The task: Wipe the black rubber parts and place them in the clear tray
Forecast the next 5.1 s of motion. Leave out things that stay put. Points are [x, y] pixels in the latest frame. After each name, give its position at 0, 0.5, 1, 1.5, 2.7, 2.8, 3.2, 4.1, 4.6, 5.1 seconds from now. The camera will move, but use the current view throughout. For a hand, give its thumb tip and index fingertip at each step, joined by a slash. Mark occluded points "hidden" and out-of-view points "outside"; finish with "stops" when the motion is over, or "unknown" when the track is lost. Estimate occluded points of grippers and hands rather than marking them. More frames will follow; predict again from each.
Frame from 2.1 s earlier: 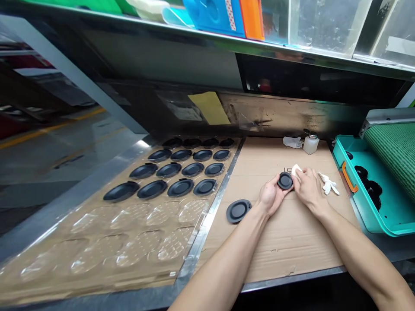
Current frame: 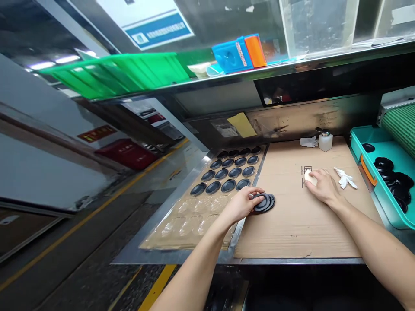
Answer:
black round rubber part: hidden outside outside [357, 136] [298, 172] [299, 171] [298, 173] [300, 173] [304, 174] [303, 176]
white round wiping pad: [309, 177] [307, 180] [307, 183] [307, 186] [302, 166] [303, 165] [301, 172] [309, 177] [308, 184] [306, 169]
left hand: [267, 197]/[265, 194] [272, 209]/[275, 200] outside [373, 151]/[358, 132] [296, 167]/[307, 163] [296, 167]/[307, 163] [296, 167]/[304, 165] [295, 167]/[304, 164] [300, 167]/[308, 166] [299, 170]/[307, 167]

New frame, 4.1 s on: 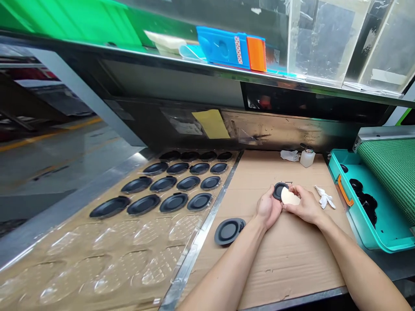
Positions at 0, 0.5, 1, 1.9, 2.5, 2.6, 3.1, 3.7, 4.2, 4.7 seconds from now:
black round rubber part: [280, 191] [285, 193] [283, 195] [284, 194] [283, 193] [282, 194] [278, 191] [281, 198] [286, 205] [285, 205]
white round wiping pad: [290, 197] [288, 204] [288, 187] [288, 190] [289, 185] [286, 189] [296, 188] stops
left hand: [275, 184]/[286, 182] [282, 185]/[291, 184] [279, 187]/[289, 185] [281, 187]/[290, 186] [280, 187]/[289, 184] [280, 187]/[290, 183] [270, 182]/[281, 180] [273, 181]/[290, 193] [285, 184]/[293, 206] [285, 186]/[293, 208]
right hand: [285, 206]/[288, 191] [288, 198]/[286, 199] [288, 191]/[287, 184] [290, 190]/[294, 183] [288, 191]/[291, 181] [287, 192]/[290, 182] [303, 184]/[303, 182] [303, 187]/[299, 186] [292, 197]/[290, 200] [290, 197]/[291, 203]

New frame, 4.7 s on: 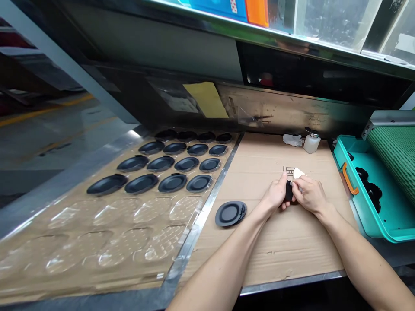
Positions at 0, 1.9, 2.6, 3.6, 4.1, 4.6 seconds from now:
black round rubber part: [289, 192] [290, 191] [291, 193] [278, 181] [283, 177] [283, 176]
white round wiping pad: [298, 174] [298, 174] [298, 174] [298, 174] [303, 169] [284, 179]
left hand: [288, 172]/[296, 194] [288, 174]/[297, 191] [291, 173]/[298, 197] [275, 175]/[291, 177] [274, 168]/[288, 170] [277, 171]/[291, 170]
right hand: [294, 184]/[294, 190] [293, 185]/[293, 190] [296, 187]/[297, 195] [316, 178]/[318, 182] [299, 176]/[299, 168] [285, 186]/[283, 177]

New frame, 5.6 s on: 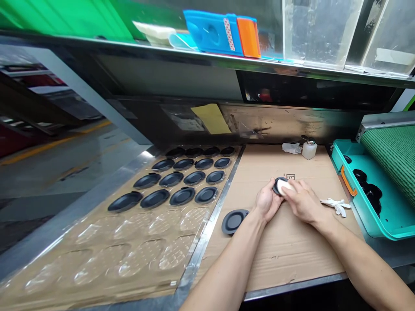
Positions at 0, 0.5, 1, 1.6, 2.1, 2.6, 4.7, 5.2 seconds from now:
black round rubber part: [279, 185] [275, 179] [272, 177] [282, 183] [284, 183] [290, 192] [264, 169] [264, 169]
black round rubber part: hidden hidden hidden hidden hidden hidden [363, 155] [289, 183]
white round wiping pad: [284, 187] [303, 176] [301, 178] [301, 178] [301, 177] [302, 177] hidden [299, 177]
left hand: [274, 177]/[285, 176] [267, 175]/[278, 169] [262, 172]/[280, 169] [292, 189]/[275, 165] [297, 191]/[283, 171] [293, 187]/[290, 190] [374, 147]/[361, 146] [284, 176]/[291, 174]
right hand: [291, 192]/[285, 184] [305, 183]/[304, 178] stops

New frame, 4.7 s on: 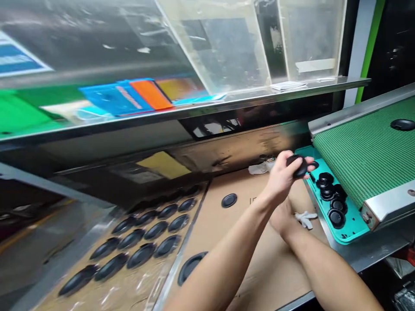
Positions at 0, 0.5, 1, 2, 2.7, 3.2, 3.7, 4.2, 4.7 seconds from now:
black round rubber part: [298, 166] [248, 209] [247, 207] [248, 206] [249, 209] [253, 208] [249, 209] stops
white round wiping pad: hidden [183, 231] [150, 248] [175, 246] [163, 258] [188, 228] [185, 231] [170, 252] [183, 232]
left hand: [303, 157]/[297, 156] [243, 202]/[247, 199] [243, 199]/[248, 197] [237, 199]/[249, 193] [245, 201]/[253, 199] stops

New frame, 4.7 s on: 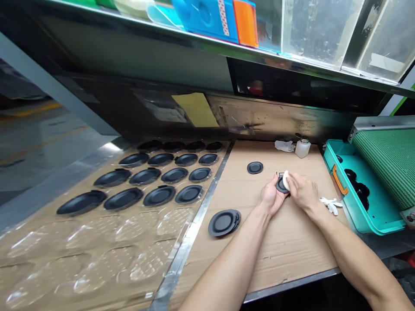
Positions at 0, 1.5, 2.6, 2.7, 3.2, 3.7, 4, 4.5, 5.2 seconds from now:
black round rubber part: [282, 184] [274, 174] [291, 189] [291, 189] [292, 191] [292, 192] [294, 195] [290, 183] [288, 182]
white round wiping pad: [286, 180] [305, 175] [305, 175] [305, 175] [305, 175] [305, 175] [305, 175] [305, 175] [310, 181]
left hand: [278, 174]/[287, 173] [264, 169]/[281, 169] [286, 172]/[298, 190] [286, 172]/[298, 190] [289, 172]/[299, 192] [294, 173]/[299, 194] [298, 176]/[300, 195] [299, 187]/[292, 175] [299, 187]/[286, 169]
right hand: [290, 178]/[290, 173] [315, 198]/[316, 200] [296, 180]/[290, 179] [297, 180]/[291, 176] [298, 182]/[295, 180] [300, 184]/[296, 181] [301, 188]/[298, 183] [305, 195]/[302, 196] [310, 182]/[306, 176]

